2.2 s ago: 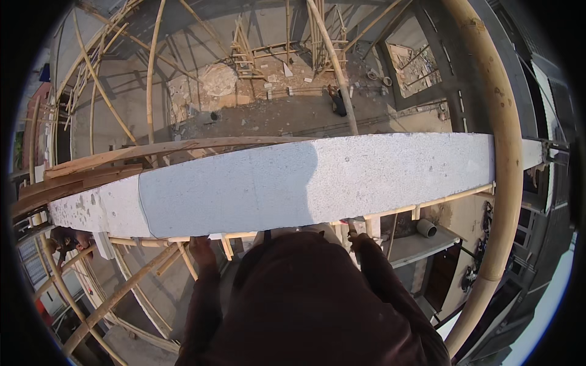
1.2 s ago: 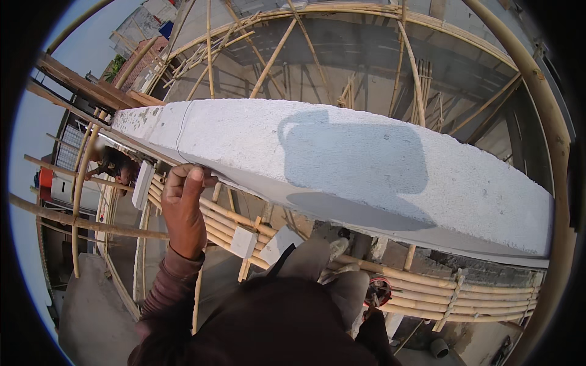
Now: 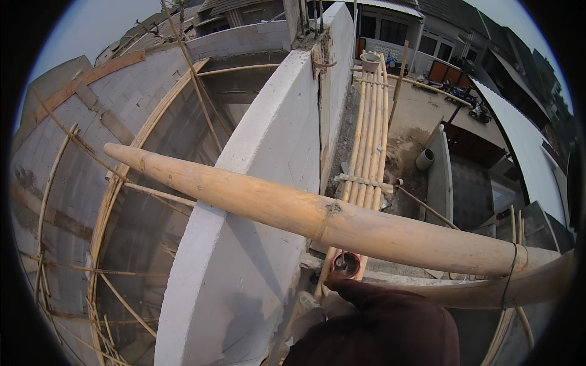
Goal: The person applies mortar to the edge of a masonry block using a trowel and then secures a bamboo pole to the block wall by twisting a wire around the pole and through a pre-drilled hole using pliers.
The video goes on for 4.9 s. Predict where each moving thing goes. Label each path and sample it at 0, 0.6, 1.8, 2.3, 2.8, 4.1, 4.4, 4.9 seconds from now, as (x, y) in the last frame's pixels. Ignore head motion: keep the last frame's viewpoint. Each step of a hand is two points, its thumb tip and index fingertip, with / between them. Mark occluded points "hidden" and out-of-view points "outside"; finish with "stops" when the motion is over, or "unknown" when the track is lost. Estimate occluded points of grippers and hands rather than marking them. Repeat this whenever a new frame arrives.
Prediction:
thin dark tie wire: (180, 362) (191, 301) outside outside outside outside outside outside
left hand: outside (279, 316)/(277, 313) outside outside unknown
right hand: (325, 285)/(329, 281) (257, 301)/(251, 305) (224, 361)/(232, 364) (216, 356)/(219, 361) (228, 364)/outside (242, 356)/(244, 360) (240, 358)/(244, 361) outside

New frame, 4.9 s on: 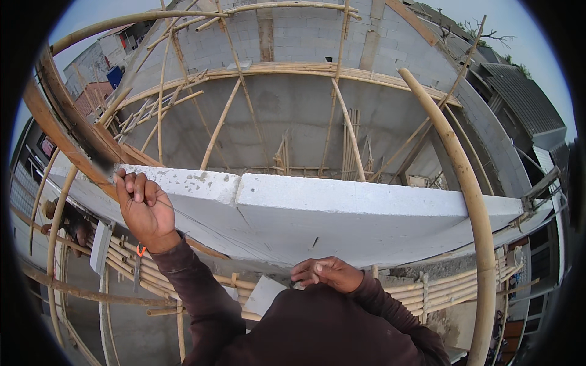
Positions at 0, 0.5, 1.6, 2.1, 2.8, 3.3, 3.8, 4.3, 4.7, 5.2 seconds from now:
thin dark tie wire: (220, 236) (252, 197) (204, 214) (286, 168) (275, 212) (269, 220) (313, 216) (343, 231) (400, 246) (417, 280)
left hand: (116, 178)/(123, 173) (155, 88)/(168, 80) (105, 189)/(112, 173) (180, 136)/(205, 123) (178, 150)/(196, 136) (191, 139)/(212, 126) (226, 161)/(245, 149) (286, 198)/(295, 184) (347, 251)/(354, 252) (401, 274)/(390, 279)
right hand: (317, 265)/(306, 280) (308, 280)/(301, 280) (283, 237)/(283, 234) (437, 201)/(429, 202) (359, 253)/(358, 253) (374, 283)/(371, 288) (406, 246)/(400, 253) (416, 262)/(412, 265) (435, 262)/(429, 263) (443, 297)/(446, 293)

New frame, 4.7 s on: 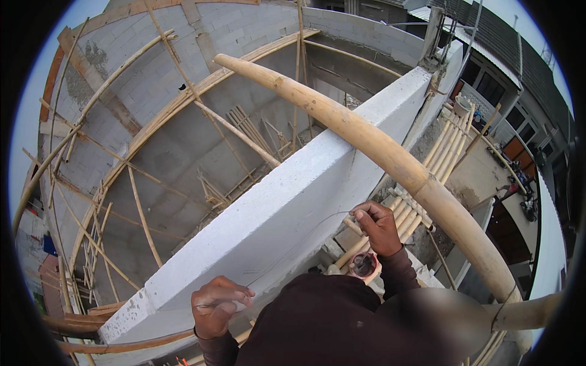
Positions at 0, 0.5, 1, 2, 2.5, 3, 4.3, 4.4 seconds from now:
thin dark tie wire: (293, 245) (354, 244) (357, 206) (358, 129) (348, 140) (332, 134) (346, 127) (351, 130)
left hand: (232, 302)/(241, 297) (317, 267)/(316, 274) (263, 229)/(271, 231) (335, 170)/(335, 170) (345, 170)/(345, 168) (342, 170)/(343, 170) (344, 161)/(344, 157) (346, 159)/(346, 155)
right hand: (357, 214)/(353, 217) (406, 224)/(407, 215) (408, 233)/(407, 234) (376, 143)/(370, 145) (364, 169)/(354, 174) (357, 175)/(353, 174) (364, 172)/(359, 173) (371, 174)/(366, 174)

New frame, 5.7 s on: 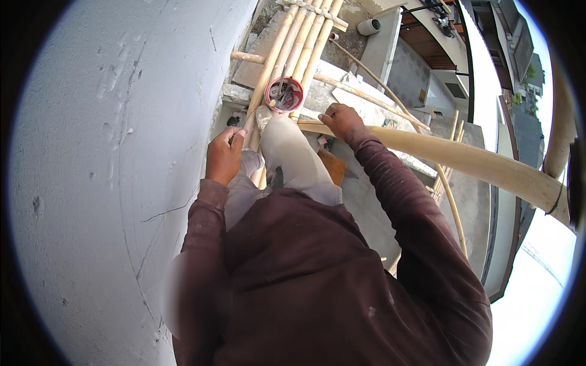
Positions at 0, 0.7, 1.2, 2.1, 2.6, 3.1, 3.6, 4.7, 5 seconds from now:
thin dark tie wire: (249, 124) hidden hidden hidden hidden hidden hidden outside outside
left hand: (243, 133)/(242, 134) (245, 154)/(243, 159) (268, 112)/(267, 119) (326, 33)/(322, 38) (320, 18)/(316, 23) (313, 2)/(309, 7) outside outside outside
right hand: (321, 117)/(329, 117) (340, 145)/(360, 146) (356, 139)/(366, 148) (343, 143)/(356, 150) (323, 153)/(316, 166) (345, 166)/(324, 182) (345, 145)/(335, 156) (344, 143)/(330, 159) (342, 144)/(327, 160)

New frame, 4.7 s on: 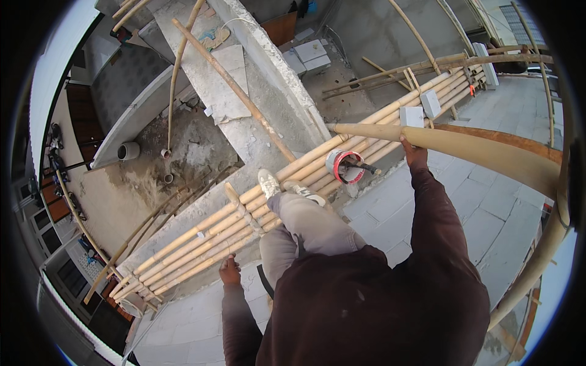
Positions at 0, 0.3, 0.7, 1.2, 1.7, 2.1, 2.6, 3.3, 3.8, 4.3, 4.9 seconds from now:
thin dark tie wire: (240, 247) (217, 237) (237, 223) (233, 190) hidden hidden hidden hidden hidden hidden hidden
left hand: (229, 256)/(235, 256) (215, 247)/(221, 249) (231, 230)/(235, 234) (221, 201)/(222, 204) (202, 183)/(201, 186) (206, 188)/(197, 198) (209, 187)/(202, 194) (203, 176)/(202, 180) (224, 146)/(221, 150) (229, 136)/(224, 138) (301, 136)/(293, 139)
right hand: (401, 138)/(408, 134) (401, 139)/(410, 135) (406, 138)/(413, 140) (312, 154)/(313, 158) (292, 147)/(295, 147) (285, 162)/(289, 162) (285, 166)/(288, 166) (295, 117)/(295, 119) (312, 122)/(310, 121) (287, 134)/(287, 133) (299, 141)/(299, 139)

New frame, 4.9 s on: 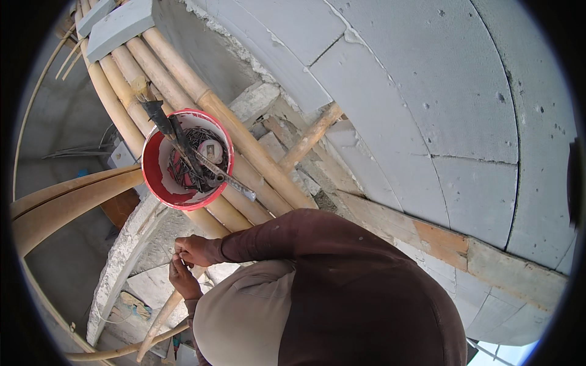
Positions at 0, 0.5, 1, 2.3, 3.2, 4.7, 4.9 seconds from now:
left hand: (173, 256)/(185, 261) (184, 260)/(191, 266) (178, 255)/(185, 260) (191, 235)/(197, 249) (199, 244)/(200, 242) (207, 244)/(207, 245) (207, 246)/(206, 242)
right hand: (182, 258)/(181, 256) (253, 156)/(252, 155) (233, 147)/(230, 148) (243, 133)/(244, 135) (257, 108)/(258, 108) (244, 101)/(247, 108) (234, 83)/(228, 97)

